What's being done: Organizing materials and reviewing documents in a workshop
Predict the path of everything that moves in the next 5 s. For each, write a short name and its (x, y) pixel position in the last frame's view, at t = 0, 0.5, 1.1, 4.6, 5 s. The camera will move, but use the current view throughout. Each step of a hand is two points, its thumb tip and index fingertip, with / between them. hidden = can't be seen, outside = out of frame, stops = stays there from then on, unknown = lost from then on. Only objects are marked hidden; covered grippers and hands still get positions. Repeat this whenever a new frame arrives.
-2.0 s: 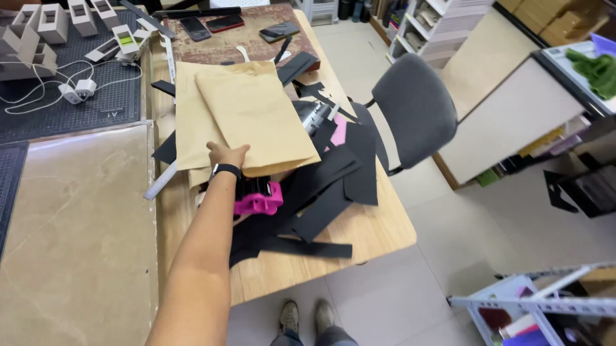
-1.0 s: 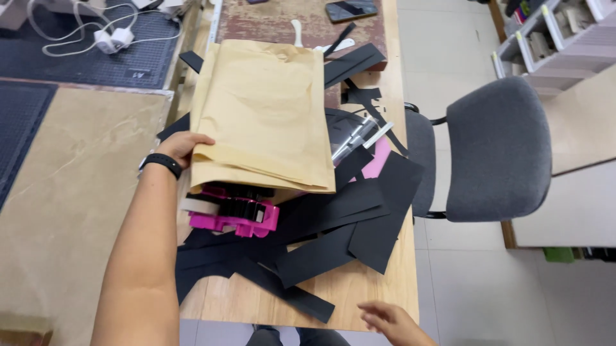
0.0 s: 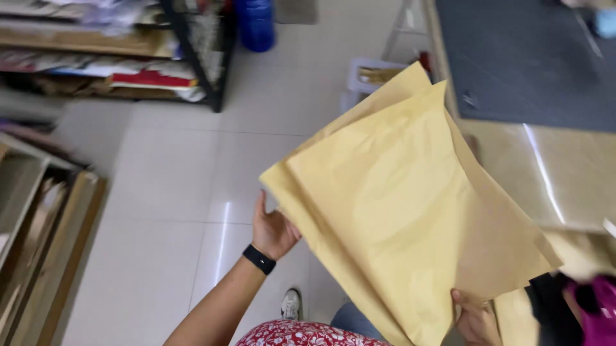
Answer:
stack of tan kraft paper sheets: (404, 207) (286, 137) (144, 92) hidden hidden
left hand: (263, 191)/(300, 191) (190, 148)/(204, 149) (70, 125)/(78, 127) (331, 309)/(338, 311) (496, 289)/(513, 293)
right hand: (455, 292)/(458, 268) (366, 168)/(365, 155) (210, 76)/(212, 79) outside outside

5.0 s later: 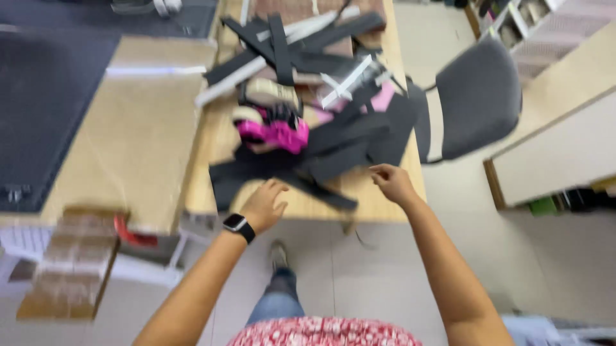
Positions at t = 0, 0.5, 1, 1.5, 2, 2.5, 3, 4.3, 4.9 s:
pink tape dispenser: (271, 130) (278, 128) (264, 115) (154, 149) (124, 157) (121, 145) stops
black and cream tape dispenser: (271, 95) (268, 93) (269, 92) (207, 77) (121, 102) (134, 112) stops
long steel ruler: (260, 62) (260, 62) (260, 62) (260, 62) (260, 62) (260, 62) (264, 68) (326, 15) (251, 74)
shorter steel ruler: (303, 27) (303, 27) (303, 27) (303, 27) (303, 27) (303, 27) (296, 33) outside (292, 104)
left hand: (285, 204)/(288, 189) (272, 143)/(282, 110) (255, 127)/(276, 102) (146, 167)/(172, 135) (114, 175)/(134, 140) (224, 104)/(222, 86) (229, 105)/(225, 95) (195, 62)/(191, 57) (284, 99)/(286, 106)
right hand: (374, 178)/(371, 171) (291, 114)/(289, 96) (288, 114)/(289, 100) (220, 90)/(225, 77) (136, 118)/(139, 105) (229, 75)/(226, 65) (305, 44)/(302, 35) outside (304, 136)/(307, 144)

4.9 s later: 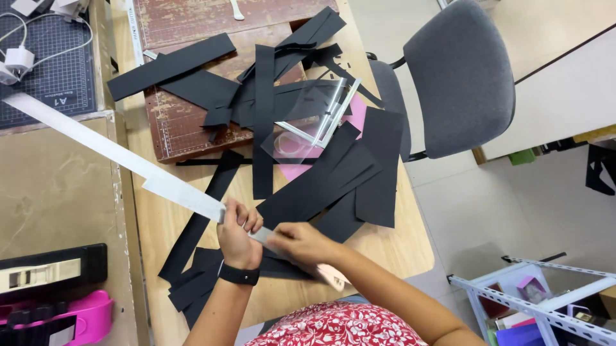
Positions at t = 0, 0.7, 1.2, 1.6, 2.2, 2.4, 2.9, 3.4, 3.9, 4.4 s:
long steel ruler: (173, 187) (141, 208) (143, 202) (154, 201) (143, 217) (142, 219) (135, 221) (133, 221) (122, 239) (107, 257)
shorter steel ruler: (245, 227) (207, 245) (208, 244) (208, 254) (195, 275) (196, 276) (190, 280) (193, 277) (189, 288) (174, 301)
clear plastic sheet: (308, 123) (306, 122) (267, 167) (240, 182) (214, 182) (230, 205) (232, 204) (224, 236) (220, 235) (214, 241)
metal L-shaped square ruler: (322, 144) (322, 144) (322, 144) (322, 144) (322, 144) (322, 144) (322, 144) (322, 144) (325, 139) (481, 78)
left hand: (231, 197)/(236, 207) (195, 220)/(212, 239) (211, 213)/(221, 224) (231, 210)/(215, 213) (216, 225)/(207, 223) (216, 228)/(208, 226) (211, 233)/(205, 227) (211, 231)/(210, 232) (199, 241)/(198, 244) (185, 252)/(185, 254)
right hand: (272, 233)/(277, 235) (313, 126)/(311, 118) (281, 172)/(281, 169) (271, 181)/(260, 178) (275, 185)/(270, 185) (285, 187)/(271, 174) (279, 168)/(273, 158) (239, 215)/(243, 184) (320, 133)/(318, 134) (464, 62)/(467, 59)

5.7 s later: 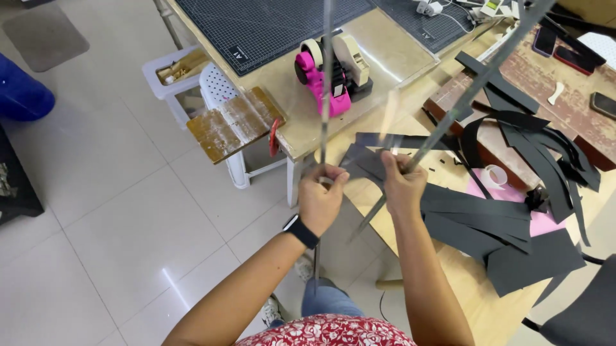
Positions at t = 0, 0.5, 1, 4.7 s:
long steel ruler: (325, 125) (379, 62) outside hidden
shorter steel ruler: (321, 183) (356, 117) (57, 253) hidden
clear plastic sheet: (371, 135) (397, 135) (65, 185) hidden
metal L-shaped square ruler: (452, 115) (337, 6) outside hidden
left hand: (346, 174)/(341, 176) (360, 140)/(360, 143) (70, 217)/(65, 222) unknown
right hand: (383, 153)/(384, 156) (452, 143)/(449, 146) (321, 122)/(310, 128) unknown

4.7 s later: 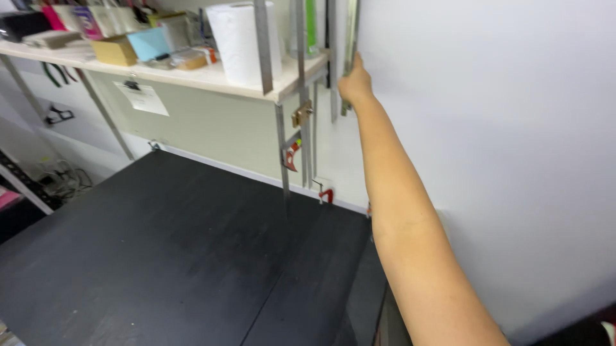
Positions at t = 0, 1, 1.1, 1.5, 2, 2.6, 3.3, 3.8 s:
long steel ruler: hidden (318, 324) outside outside outside (186, 336) (101, 317) (175, 314)
right hand: (344, 77)/(358, 50) outside outside outside unknown

